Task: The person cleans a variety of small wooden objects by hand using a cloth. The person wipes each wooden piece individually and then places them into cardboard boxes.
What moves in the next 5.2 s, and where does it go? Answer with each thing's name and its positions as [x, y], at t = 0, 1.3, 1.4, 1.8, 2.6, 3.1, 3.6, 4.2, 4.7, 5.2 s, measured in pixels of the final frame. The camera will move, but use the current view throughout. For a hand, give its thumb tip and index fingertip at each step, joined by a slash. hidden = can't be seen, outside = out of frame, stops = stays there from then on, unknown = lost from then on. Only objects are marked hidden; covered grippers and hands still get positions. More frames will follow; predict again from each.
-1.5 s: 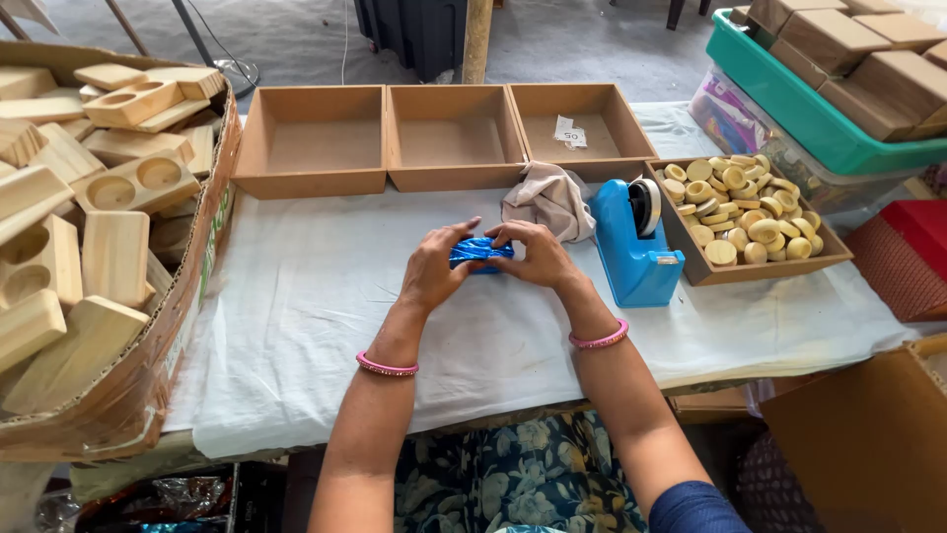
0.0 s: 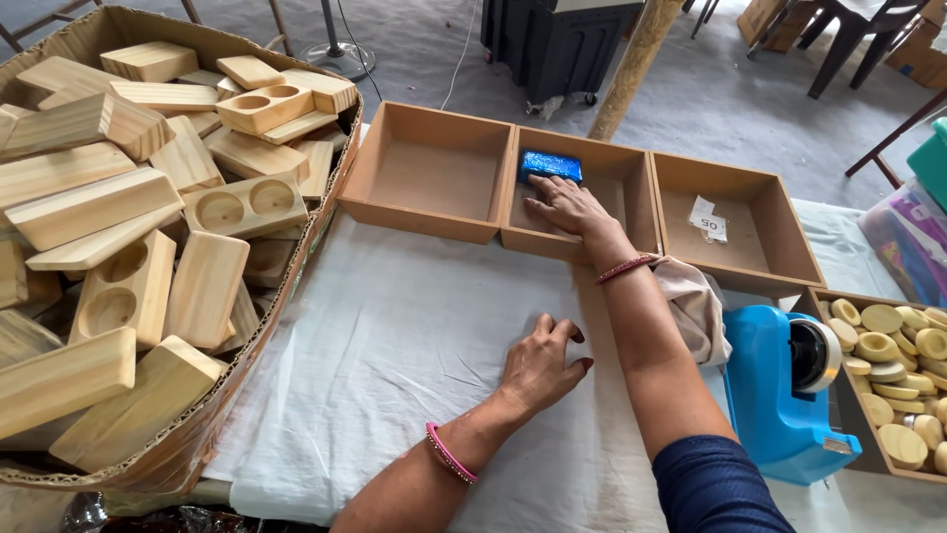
blue foil-wrapped package: [550, 167] [406, 160] stops
pale pink cloth: [690, 306] [652, 234] [650, 239] [630, 251] [521, 223] [438, 257] [442, 251] [452, 246] [445, 250] [442, 241]
two-well wooden box with swivel lid: [59, 382] [59, 382] [96, 336] [234, 164] [439, 243] [458, 255] [446, 265] [446, 266] [458, 262] [453, 261]
left hand: [588, 364]/[573, 335] [291, 189]/[256, 153] [279, 213]/[236, 170] [251, 167]/[215, 148] [418, 241]/[425, 233] [440, 253]/[442, 241] [443, 255]/[446, 243] [443, 256]/[447, 244] [466, 267]/[460, 256] [463, 260]/[458, 246]
right hand: [525, 201]/[532, 174] [664, 234]/[656, 230] [665, 239]/[657, 231] [635, 255]/[656, 240] [525, 226]/[543, 208] [446, 258]/[447, 239] [454, 249]/[452, 232] [459, 248]/[452, 229] [475, 248]/[466, 236] [479, 241]/[472, 229]

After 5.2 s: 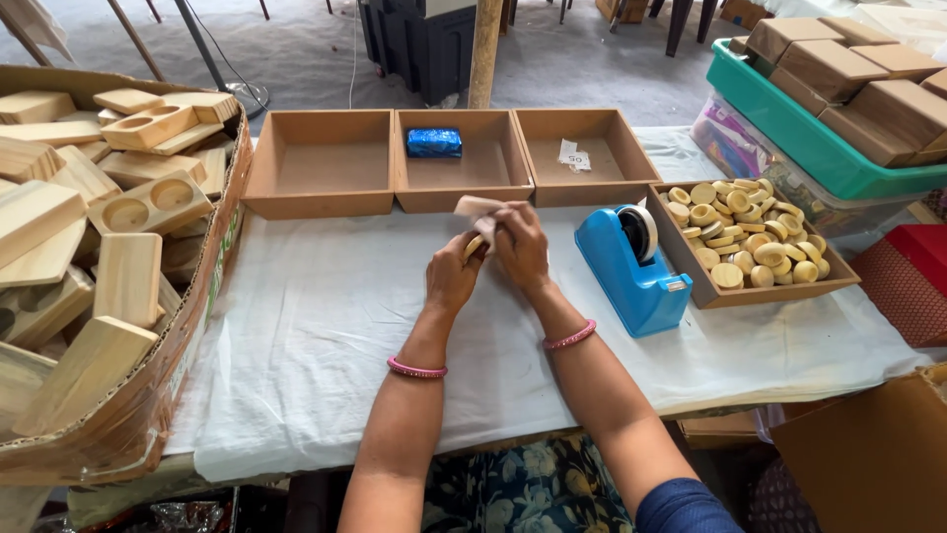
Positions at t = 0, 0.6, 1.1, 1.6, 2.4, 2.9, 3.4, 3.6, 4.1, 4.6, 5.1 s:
pale pink cloth: [482, 219] [450, 237] [454, 234] [455, 245] [539, 197] [494, 213] [460, 223] [484, 230] [493, 238] [468, 236] [477, 231]
two-well wooden box with swivel lid: [472, 247] [453, 222] [463, 215] [458, 213] [484, 240] [453, 244] [437, 235] [416, 229] [460, 216] [445, 216] [452, 221]
left hand: [485, 245]/[480, 232] [418, 241]/[431, 227] [420, 234]/[429, 222] [412, 225]/[437, 209] [478, 230]/[478, 214] [417, 217]/[442, 211] [411, 222]/[432, 207] [356, 234]/[383, 205] [414, 220]/[413, 209] [428, 220]/[429, 199] [445, 221]/[443, 197]
right hand: [503, 226]/[496, 215] [452, 263]/[438, 247] [459, 258]/[454, 249] [456, 273]/[443, 252] [537, 205]/[547, 183] [486, 249]/[473, 215] [448, 265]/[438, 240] [468, 261]/[458, 255] [481, 228]/[489, 202] [468, 271]/[454, 252] [486, 249]/[472, 233]

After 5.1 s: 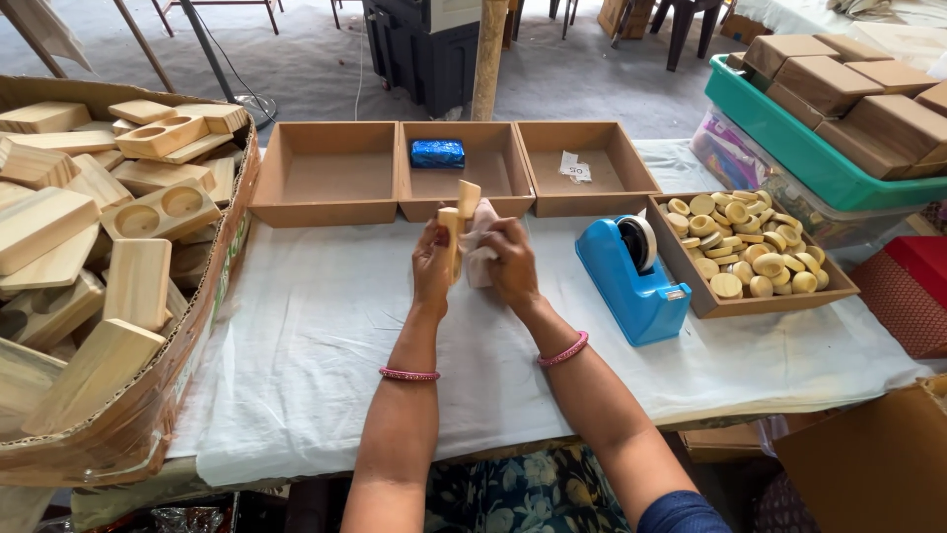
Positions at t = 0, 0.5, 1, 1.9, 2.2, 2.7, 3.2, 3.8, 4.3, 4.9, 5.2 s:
pale pink cloth: [481, 240] [514, 230] [447, 249] [555, 202] [460, 235] [474, 244] [483, 283] [481, 259] [454, 261] [489, 206] [521, 204]
two-well wooden box with swivel lid: [456, 230] [459, 233] [423, 219] [486, 252] [468, 213] [448, 216] [474, 236] [467, 240] [437, 219] [464, 275] [472, 261]
left hand: [450, 230]/[448, 206] [425, 225]/[453, 225] [397, 235]/[418, 218] [473, 242]/[489, 248] [443, 239]/[459, 227] [414, 232]/[430, 218] [466, 236]/[463, 218] [444, 228]/[462, 226] [407, 228]/[424, 221] [472, 251]/[470, 228] [468, 260]/[471, 228]
right hand: [489, 257]/[475, 241] [521, 227]/[521, 202] [457, 280]/[438, 269] [551, 211]/[556, 197] [459, 263]/[464, 223] [470, 279]/[460, 269] [480, 255]/[472, 232] [481, 254]/[474, 230] [459, 276]/[440, 265] [487, 237]/[485, 207] [501, 228]/[503, 197]

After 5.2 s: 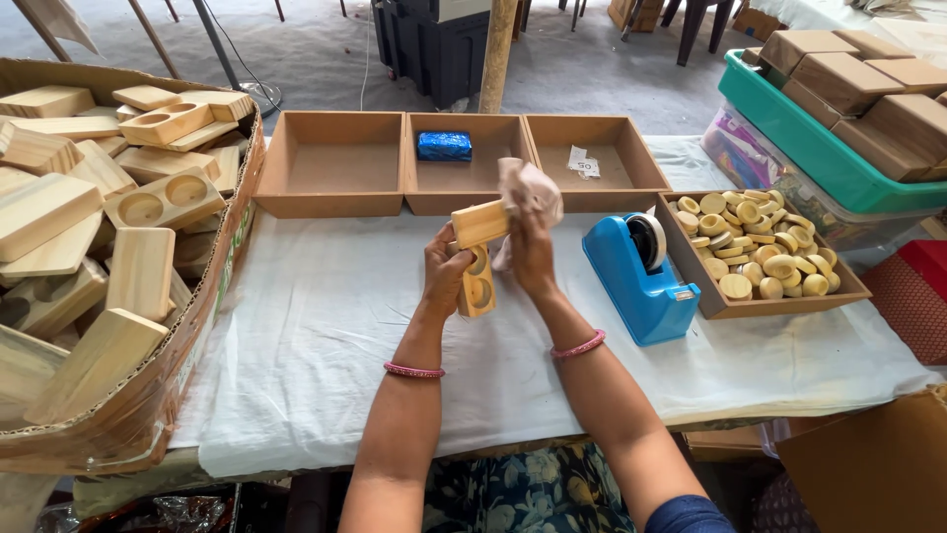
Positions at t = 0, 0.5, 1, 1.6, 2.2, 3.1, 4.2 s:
pale pink cloth: [528, 197] [495, 209] [503, 207] [456, 214] [507, 195] [520, 250] [477, 248]
two-well wooden box with swivel lid: [476, 255] [475, 280] [482, 226] [471, 195] [472, 247] [485, 240] [470, 227]
left hand: [473, 254]/[476, 221] [478, 249]/[481, 230] [477, 234]/[461, 218] [423, 224]/[448, 209] [483, 250]/[483, 231] [480, 235]/[485, 231] [461, 228]/[455, 200]
right hand: [507, 221]/[509, 189] [469, 248]/[463, 217] [497, 223]/[505, 204] [463, 274]/[444, 248] [501, 231]/[503, 196] [536, 209]/[530, 200] [476, 260]/[468, 236]

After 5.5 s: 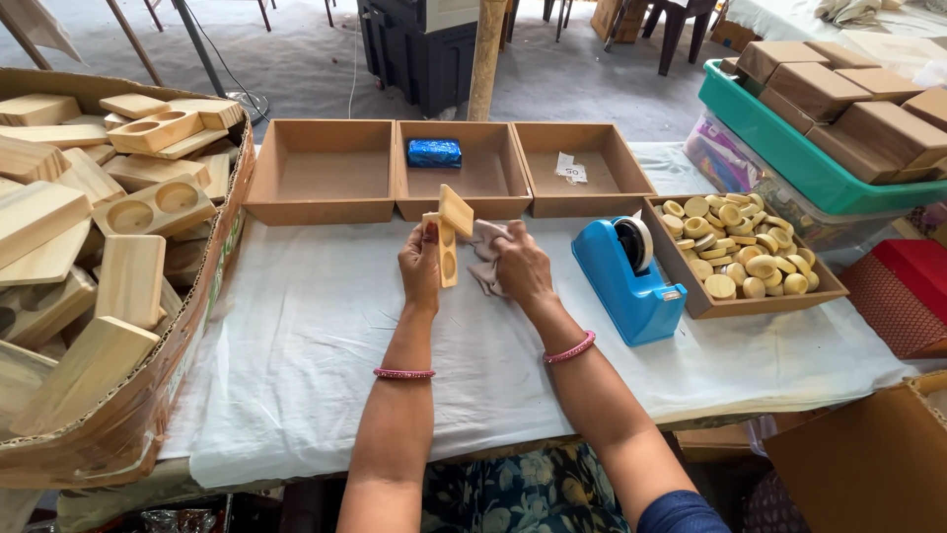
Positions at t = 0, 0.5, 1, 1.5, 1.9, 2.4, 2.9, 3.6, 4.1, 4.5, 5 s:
pale pink cloth: [488, 252] [500, 226] [517, 221] [465, 234] [497, 219] [499, 233] [469, 240] [470, 252] [452, 252] [468, 240] [466, 237]
two-well wooden box with swivel lid: [448, 235] [468, 243] [469, 245] [460, 258] [470, 247] [463, 234] [439, 214] [451, 218] [414, 212] [428, 216] [418, 223]
left hand: [428, 224]/[441, 220] [447, 228]/[463, 221] [451, 229]/[466, 232] [445, 236]/[456, 229] [464, 233]/[472, 233] [432, 223]/[453, 220] [445, 227]/[467, 226] [447, 228]/[459, 220] [409, 224]/[423, 218] [417, 224]/[432, 220] [423, 227]/[438, 220]
right hand: [492, 253]/[493, 241] [498, 231]/[506, 201] [511, 233]/[528, 207] [461, 250]/[476, 211] [490, 234]/[497, 207] [491, 254]/[491, 223] [462, 270]/[460, 244] [471, 259]/[461, 243] [454, 287]/[439, 264] [478, 257]/[471, 230] [478, 261]/[461, 232]

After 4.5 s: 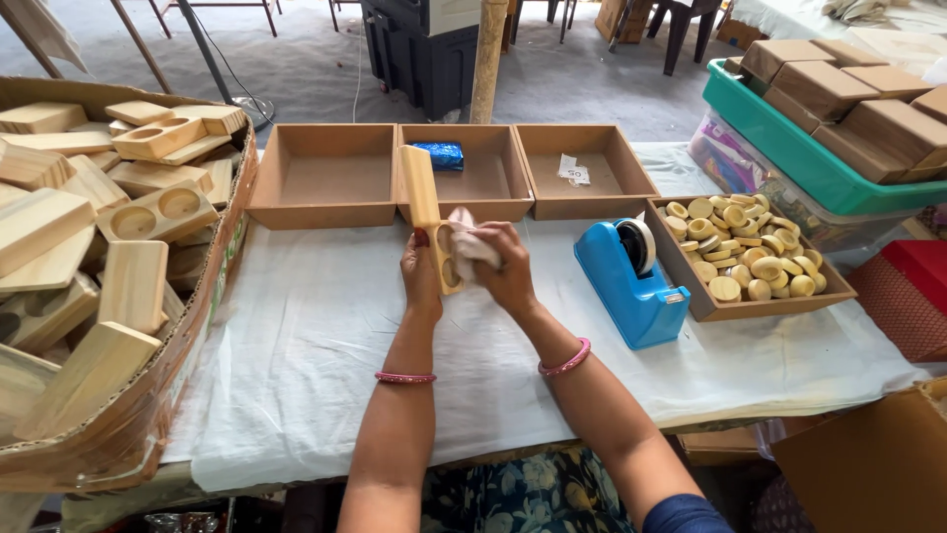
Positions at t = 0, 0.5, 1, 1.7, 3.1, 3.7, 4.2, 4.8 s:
pale pink cloth: [471, 243] [468, 239] [495, 222] [502, 233] [489, 230] [491, 214] [483, 225] [530, 212]
two-well wooden box with swivel lid: [431, 219] [420, 226] [467, 236] [479, 251] [464, 229] [477, 254] [469, 255] [480, 271]
left hand: [419, 227]/[434, 222] [426, 230]/[440, 223] [463, 246]/[472, 236] [501, 286]/[490, 254] [485, 264]/[468, 239] [450, 236]/[478, 243] [431, 230]/[472, 242] [466, 235]/[488, 261]
right hand: [480, 259]/[473, 233] [481, 263]/[463, 235] [504, 238]/[503, 211] [506, 248]/[496, 227] [500, 250]/[492, 224] [473, 244]/[477, 215] [484, 252]/[475, 233] [512, 232]/[506, 206]

